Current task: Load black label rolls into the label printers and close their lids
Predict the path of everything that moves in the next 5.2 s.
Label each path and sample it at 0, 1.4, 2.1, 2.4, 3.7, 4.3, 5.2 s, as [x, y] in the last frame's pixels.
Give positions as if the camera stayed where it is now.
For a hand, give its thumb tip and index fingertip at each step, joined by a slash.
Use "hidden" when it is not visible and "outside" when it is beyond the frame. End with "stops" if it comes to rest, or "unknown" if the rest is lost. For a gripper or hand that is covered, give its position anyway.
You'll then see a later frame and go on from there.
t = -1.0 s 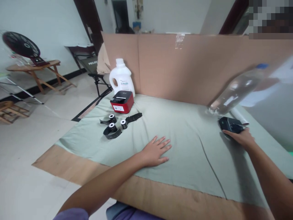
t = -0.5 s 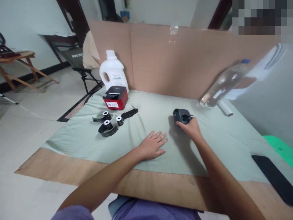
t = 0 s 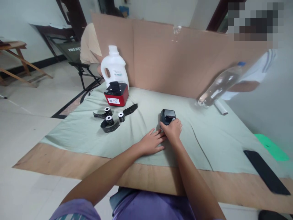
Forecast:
left hand: [165, 148]/[168, 137] [154, 123]/[161, 116] [156, 121]/[160, 117] [156, 121]/[161, 117] [155, 122]/[160, 116] [156, 122]/[161, 116] [157, 124]/[162, 114]
right hand: [162, 122]/[173, 120] [167, 130]/[173, 115] [167, 130]/[174, 114] [167, 130]/[174, 114] [167, 130]/[173, 115] [168, 130]/[174, 114] [168, 130]/[175, 113]

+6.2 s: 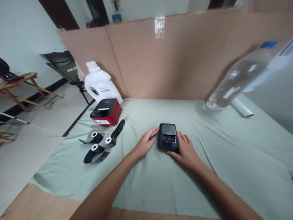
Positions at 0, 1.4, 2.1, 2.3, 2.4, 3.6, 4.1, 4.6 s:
nearly empty black label roll: hidden hidden hidden [172, 125] [164, 123] [115, 151] stops
black label roll with white core: [110, 142] [110, 142] [110, 142] [110, 142] [110, 142] [110, 127] [159, 130] [169, 131]
left hand: [153, 142]/[159, 128] [162, 131]/[163, 125] [167, 134]/[171, 133] [170, 129]/[174, 123] [163, 129]/[163, 123] [115, 128]/[117, 122] [164, 126]/[162, 116] [175, 144]/[168, 134]
right hand: [169, 150]/[173, 130] [167, 153]/[173, 134] [168, 152]/[175, 133] [168, 151]/[173, 136] [168, 151]/[174, 135] [172, 155]/[176, 137] [163, 129]/[160, 126] [174, 128]/[174, 126]

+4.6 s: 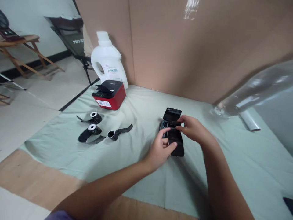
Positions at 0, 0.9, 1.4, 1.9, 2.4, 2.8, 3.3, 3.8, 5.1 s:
small black label printer: [171, 127] [169, 129] [169, 129] [169, 129] [169, 135] [168, 135] [168, 135] [166, 135] [238, 135]
left hand: [178, 142]/[171, 131] [172, 146]/[172, 146] [172, 146]/[173, 147] [173, 146]/[174, 146] [170, 152]/[174, 154] [170, 155]/[175, 157] [170, 155]/[175, 157] [172, 170]/[182, 168] [168, 173]/[172, 175]
right hand: [179, 126]/[178, 124] [175, 116]/[178, 113] [170, 124]/[174, 107] [170, 126]/[175, 110] [171, 125]/[172, 122] [169, 130]/[166, 123] [169, 130]/[170, 124] [159, 137]/[165, 121] [232, 134]/[247, 128]

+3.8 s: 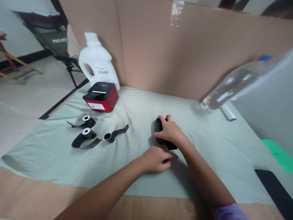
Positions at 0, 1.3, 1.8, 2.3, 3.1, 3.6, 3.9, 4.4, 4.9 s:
small black label printer: [162, 131] [219, 125] [222, 126] stops
red and black label printer: [101, 97] [101, 97] [101, 97] [109, 95] [169, 124] [166, 126] [165, 127] [166, 129] [166, 129]
left hand: [170, 163]/[178, 160] [166, 166]/[170, 167] unknown
right hand: [155, 134]/[159, 119] [216, 125]/[227, 119] [135, 115]/[137, 105] [110, 107]/[110, 97] [167, 141]/[175, 124] [165, 143]/[171, 127] [164, 144]/[173, 127] [165, 144]/[180, 128] [166, 144]/[176, 133]

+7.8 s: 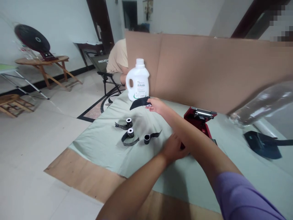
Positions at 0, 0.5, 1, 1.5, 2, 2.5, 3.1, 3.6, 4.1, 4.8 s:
red and black label printer: hidden [199, 131] [199, 129] [199, 133] [203, 142] [202, 135] [205, 136] [200, 134] [200, 135] [197, 134]
black label roll with white core: [131, 133] [131, 133] [131, 133] [135, 133] [196, 123] [196, 132] [199, 138] [200, 139] [203, 141] hidden
right hand: [146, 101]/[146, 101] [143, 107]/[144, 105] [133, 125]/[135, 124] [136, 135]/[130, 132] [204, 123]/[205, 119] [199, 133]/[195, 130] [206, 129]/[202, 132] [216, 116]/[211, 115] [214, 119]/[211, 120] [206, 132]/[206, 119]

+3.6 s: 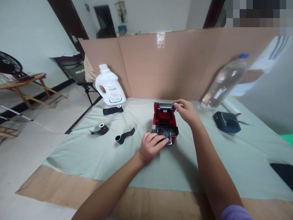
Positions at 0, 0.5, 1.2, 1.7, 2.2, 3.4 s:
left hand: [162, 142]/[169, 140] [163, 144]/[170, 141] [162, 146]/[168, 143] [156, 122]/[155, 119] [156, 123]/[155, 119] [135, 107]/[135, 108]
right hand: [174, 104]/[172, 104] [173, 107]/[173, 109] [170, 121]/[173, 109] [175, 123]/[173, 113] stops

